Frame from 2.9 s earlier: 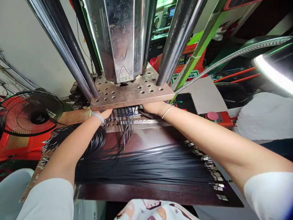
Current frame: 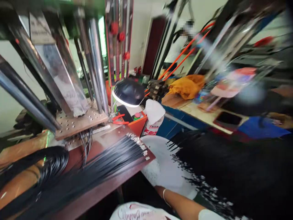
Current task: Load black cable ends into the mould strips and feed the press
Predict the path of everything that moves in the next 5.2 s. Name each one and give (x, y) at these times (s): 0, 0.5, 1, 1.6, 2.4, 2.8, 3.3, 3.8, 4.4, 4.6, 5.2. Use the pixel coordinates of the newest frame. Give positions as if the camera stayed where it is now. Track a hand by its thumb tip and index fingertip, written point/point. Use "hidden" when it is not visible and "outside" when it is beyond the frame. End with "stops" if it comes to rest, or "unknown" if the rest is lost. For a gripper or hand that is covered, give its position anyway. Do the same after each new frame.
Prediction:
slotted metal mould strip: (100, 130) (100, 130) (100, 130) (99, 132) (111, 131) (111, 131) (111, 131) (112, 137) (113, 147) stops
small bunch of black cables: hidden hidden hidden hidden (116, 145) (118, 140) (118, 138) (100, 151) (90, 143) (93, 144) (114, 158)

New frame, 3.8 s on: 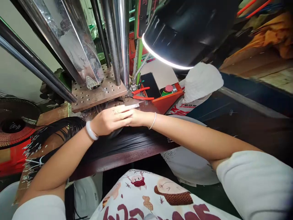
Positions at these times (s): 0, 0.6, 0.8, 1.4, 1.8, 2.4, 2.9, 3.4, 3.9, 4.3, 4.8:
slotted metal mould strip: (128, 115) (128, 127) (128, 127) (128, 127) (128, 127) (128, 127) (128, 127) (128, 127) (127, 127) (127, 126) (123, 127)
small bunch of black cables: (112, 130) (103, 119) (106, 120) (128, 137) (130, 140) (130, 141) (129, 141) (129, 141) (127, 142) (129, 142) (130, 140)
left hand: (122, 121)/(125, 120) (117, 110)/(118, 110) (119, 112)/(118, 111) (121, 124)/(127, 125) (121, 127)/(129, 128) (117, 128)/(124, 128) (117, 128)/(124, 129) (119, 131)/(123, 131) (116, 127)/(119, 128) (115, 130)/(120, 131) (94, 118)/(95, 106)

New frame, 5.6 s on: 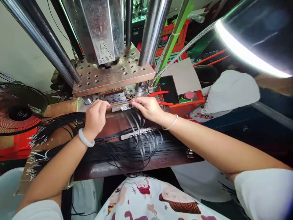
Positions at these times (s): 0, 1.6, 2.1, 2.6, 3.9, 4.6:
slotted metal mould strip: (120, 107) (132, 111) stops
slotted metal mould strip: (139, 133) (132, 129) (114, 94) (113, 94) (110, 94) (110, 93)
small bunch of black cables: (147, 147) (138, 145) (116, 113) (114, 115) (115, 114) (113, 117)
right hand: (129, 102)/(130, 107) (147, 125)/(147, 124) (126, 83)/(121, 84) (125, 97)/(119, 93) (109, 88)/(107, 91) (169, 158)/(164, 154)

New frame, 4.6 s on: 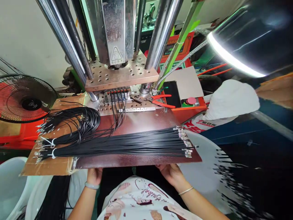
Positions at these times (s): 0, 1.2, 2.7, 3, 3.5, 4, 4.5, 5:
slotted metal mould strip: (137, 110) (137, 110) (136, 123) (148, 123) (152, 123) (150, 120) (147, 117) (147, 117)
left hand: (97, 158)/(95, 155) (48, 142)/(57, 135) unknown
right hand: (168, 158)/(164, 155) (80, 160)/(89, 161) (148, 121)/(146, 121) (178, 120)/(177, 113) (195, 128)/(197, 125) (194, 129)/(196, 125) stops

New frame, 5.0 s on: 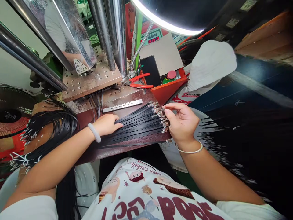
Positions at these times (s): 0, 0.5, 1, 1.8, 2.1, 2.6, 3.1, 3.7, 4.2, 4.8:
slotted metal mould strip: (122, 106) (135, 102) (126, 104) (126, 104) (126, 104) (125, 106) (112, 111) (112, 118) stops
small bunch of black cables: hidden hidden (117, 114) (125, 111) (126, 110) (116, 116) (93, 110) (100, 111) (110, 115) (125, 129)
left hand: (121, 124)/(115, 126) (135, 101)/(138, 97) (116, 120)/(109, 124) (129, 117)/(123, 119) (129, 117)/(121, 119) (117, 110)/(120, 109) (103, 95)/(106, 96) (108, 101)/(111, 100) (108, 105)/(112, 105) (109, 116)/(116, 117)
right hand: (165, 110)/(165, 106) (167, 109)/(166, 107) (167, 110)/(166, 107) (165, 110)/(164, 107) (164, 110)/(164, 108) (136, 107)/(133, 108) (120, 111)/(117, 108) (109, 110)/(112, 110) (122, 106)/(122, 108) (118, 115)/(115, 117)

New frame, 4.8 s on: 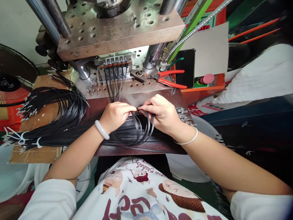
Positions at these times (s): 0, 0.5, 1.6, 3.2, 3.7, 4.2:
slotted metal mould strip: (133, 113) (133, 113) (133, 113) (137, 110) stops
left hand: (128, 109)/(136, 112) (130, 112)/(135, 112) (112, 95)/(115, 94) (58, 90)/(54, 82) unknown
right hand: (141, 111)/(136, 112) (147, 108)/(140, 105) (160, 106)/(152, 106) (163, 109)/(160, 108) (181, 155)/(187, 163) (121, 153)/(118, 151)

